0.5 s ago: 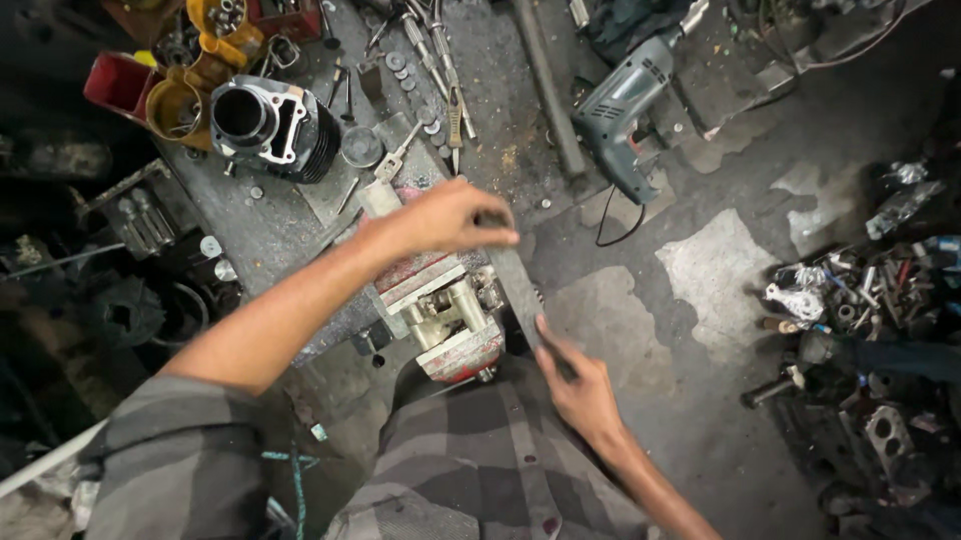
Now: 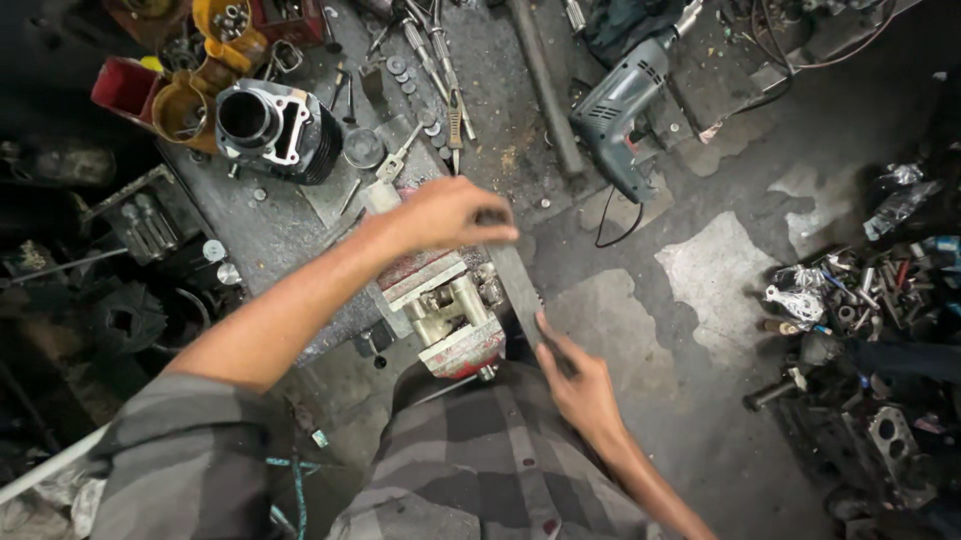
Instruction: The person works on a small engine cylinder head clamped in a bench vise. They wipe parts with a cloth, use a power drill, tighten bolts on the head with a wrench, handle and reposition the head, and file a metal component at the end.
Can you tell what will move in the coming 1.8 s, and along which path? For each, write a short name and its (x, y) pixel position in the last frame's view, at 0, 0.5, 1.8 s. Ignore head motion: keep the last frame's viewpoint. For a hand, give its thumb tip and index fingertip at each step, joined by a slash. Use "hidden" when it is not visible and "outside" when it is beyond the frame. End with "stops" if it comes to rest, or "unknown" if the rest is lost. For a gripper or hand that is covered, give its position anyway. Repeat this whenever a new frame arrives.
flat metal file with dark handle: (521, 294) (524, 298) (515, 240)
left hand: (510, 239)/(503, 224) (509, 245)/(500, 228) (509, 184)/(499, 170)
right hand: (537, 346)/(539, 313) (540, 350)/(542, 317) (532, 295)/(534, 263)

